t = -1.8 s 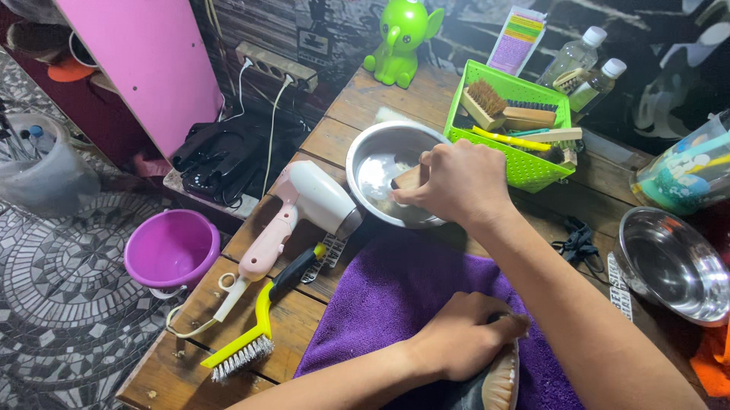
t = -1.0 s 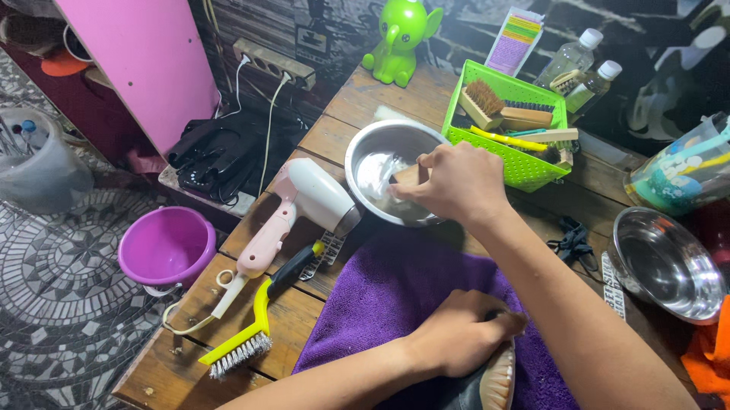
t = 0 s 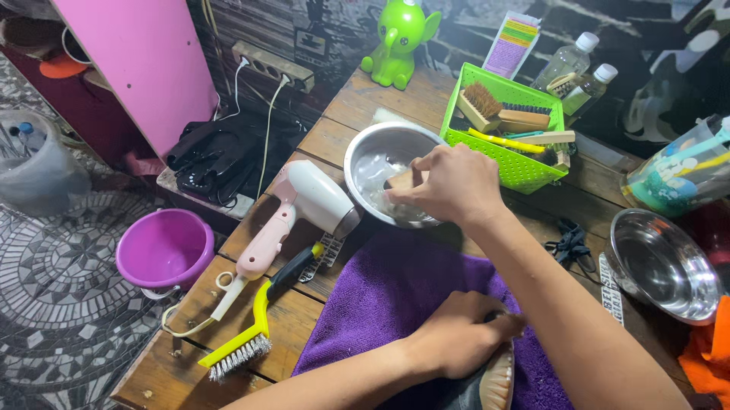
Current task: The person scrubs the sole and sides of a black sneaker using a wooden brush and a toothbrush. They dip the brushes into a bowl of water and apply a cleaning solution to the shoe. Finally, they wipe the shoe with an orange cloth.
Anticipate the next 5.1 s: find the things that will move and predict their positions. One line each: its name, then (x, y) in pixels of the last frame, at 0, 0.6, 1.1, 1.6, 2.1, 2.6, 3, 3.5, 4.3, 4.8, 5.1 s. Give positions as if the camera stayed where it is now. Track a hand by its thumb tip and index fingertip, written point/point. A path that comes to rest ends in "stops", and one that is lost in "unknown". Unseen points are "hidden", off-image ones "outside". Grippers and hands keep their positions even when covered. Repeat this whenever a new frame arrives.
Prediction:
wooden scrub brush: (403, 182) (406, 181) (421, 169) (458, 166) (464, 180) (461, 179) (447, 180) (472, 183) (590, 372) outside outside
black sneaker: (484, 382) (492, 374) (498, 361) (499, 368) (493, 380) (490, 383) (489, 384) (483, 391) (474, 354) (491, 361) (475, 361)
left hand: (523, 320)/(496, 346) (523, 321)/(491, 344) (521, 324)/(524, 340) (524, 323)/(525, 340) (522, 324)/(526, 343) (523, 324)/(525, 345) (521, 324)/(515, 345) (521, 326)/(514, 347) (463, 235)/(487, 245) (523, 273)/(502, 251) (502, 266)/(490, 258)
right hand: (382, 200)/(421, 193) (389, 196)/(428, 187) (411, 155)/(422, 181) (461, 151)/(456, 153) (465, 168)/(470, 169) (440, 178)/(478, 172) (414, 194)/(464, 189) (445, 194)/(499, 181) outside/(707, 327) outside/(611, 396) outside

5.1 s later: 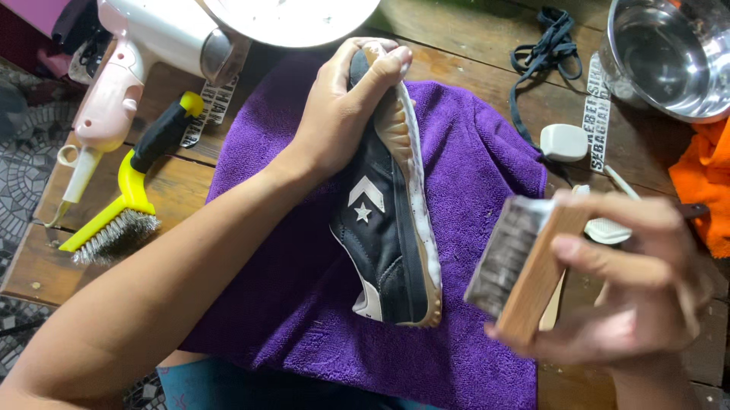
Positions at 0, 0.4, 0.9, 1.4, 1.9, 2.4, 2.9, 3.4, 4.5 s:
wooden scrub brush: (525, 268) (463, 322) (455, 343) (462, 342) (465, 321) (436, 305) (421, 290) (442, 248) (448, 229)
black sneaker: (386, 199) (386, 202) (385, 202) (388, 201) (384, 203) (383, 218) (388, 208) (396, 191) (401, 205)
left hand: (403, 59)/(402, 60) (403, 59)/(402, 68) (397, 59)/(396, 69) (398, 59)/(396, 72) (394, 59)/(400, 69) (405, 78)/(437, 67) (414, 79)/(441, 64) (437, 92)/(464, 77) (460, 121)/(478, 113)
right hand: (484, 322)/(566, 241) (449, 380)/(496, 294) (423, 376)/(471, 350) (472, 339)/(516, 345) (454, 388)/(476, 323) (432, 336)/(451, 274) (420, 288)/(439, 268) (448, 278)/(444, 226) (433, 265)/(475, 179)

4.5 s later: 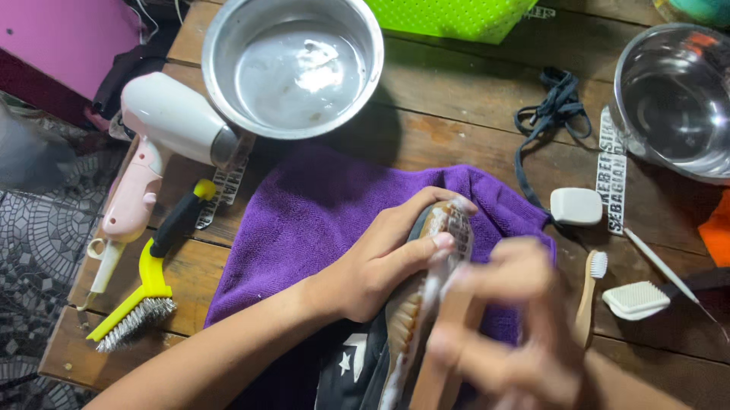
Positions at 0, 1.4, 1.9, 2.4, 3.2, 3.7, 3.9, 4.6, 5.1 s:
wooden scrub brush: (445, 342) (433, 377) (426, 392) (435, 382) (433, 381) (424, 393) (415, 394) (425, 394) outside
black sneaker: (394, 325) (419, 327) (407, 332) (409, 334) (404, 343) (403, 349) (399, 340) (394, 354) (392, 358)
left hand: (449, 246)/(473, 220) (441, 259)/(492, 212) (440, 266)/(489, 219) (434, 266)/(485, 215) (447, 271)/(494, 224) (449, 286)/(492, 238) (446, 274)/(488, 229) (448, 285)/(489, 235) (434, 276)/(481, 233)
right hand: (432, 375)/(470, 295) (459, 386)/(450, 348) (425, 362)/(452, 338) (442, 405)/(448, 345) (422, 394)/(452, 335) (433, 403)/(450, 352) (427, 391)/(449, 347) (434, 404)/(437, 374) outside/(445, 360)

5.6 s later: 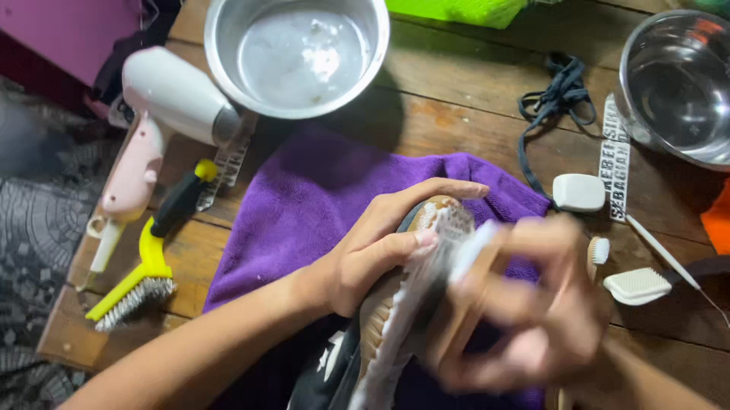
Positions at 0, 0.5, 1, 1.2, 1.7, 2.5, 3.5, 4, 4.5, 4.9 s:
wooden scrub brush: (456, 296) (464, 235) (500, 305) (445, 325) (411, 406) outside outside (418, 358) (430, 287) (440, 279)
black sneaker: (384, 319) (354, 321) (354, 315) (358, 322) (360, 320) (371, 330) (385, 341) (369, 334) (373, 311) (367, 293)
left hand: (429, 236)/(482, 190) (380, 217)/(448, 167) (375, 189)/(433, 154) (392, 191)/(438, 166) (392, 197)/(437, 175) (406, 204)/(449, 172) (428, 223)/(471, 182) (426, 210)/(463, 179) (402, 176)/(434, 195) (402, 172)/(413, 207)
right hand: (426, 341)/(465, 298) (436, 318)/(481, 242) (466, 367)/(535, 285) (413, 394)/(471, 315) outside/(428, 369) outside outside (428, 352)/(428, 325) (475, 339)/(425, 275) (433, 302)/(438, 244)

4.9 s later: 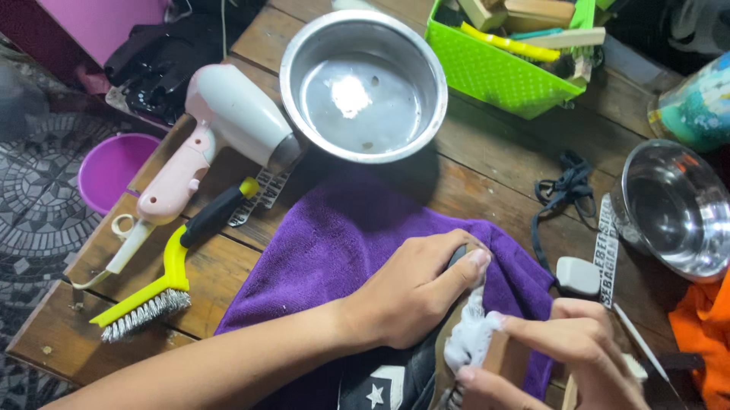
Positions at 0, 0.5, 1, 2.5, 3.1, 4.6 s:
wooden scrub brush: (490, 359) (490, 369) (469, 381) (552, 356) outside outside
black sneaker: (424, 359) (426, 361) (409, 351) (422, 383) (407, 398) (419, 387)
left hand: (484, 256)/(475, 285) (487, 254)/(473, 285) (482, 264)/(499, 259) (493, 283)/(512, 278) (483, 286)/(506, 285) (478, 283)/(501, 276)
right hand: (476, 379)/(497, 326) (485, 390)/(505, 328) (450, 408)/(480, 345) outside/(574, 344) outside outside

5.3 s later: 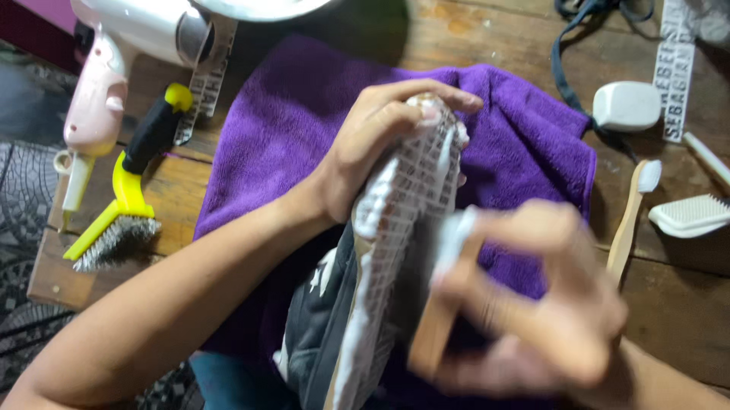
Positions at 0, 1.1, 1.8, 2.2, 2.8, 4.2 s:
wooden scrub brush: (437, 290) (433, 262) (423, 311) (451, 236) (475, 192) (566, 190)
black sneaker: (367, 262) (357, 269) (365, 266) (367, 263) (372, 265) (397, 247)
left hand: (428, 115)/(477, 108) (430, 116)/(474, 107) (433, 118)/(479, 115) (440, 112)/(486, 110) (446, 125)/(488, 118) (475, 120)/(507, 111)
right hand: (411, 352)/(436, 277) (405, 309)/(426, 266) (423, 341)/(439, 254) (421, 297)/(457, 214) (430, 277)/(472, 182) (543, 268)/(637, 96)

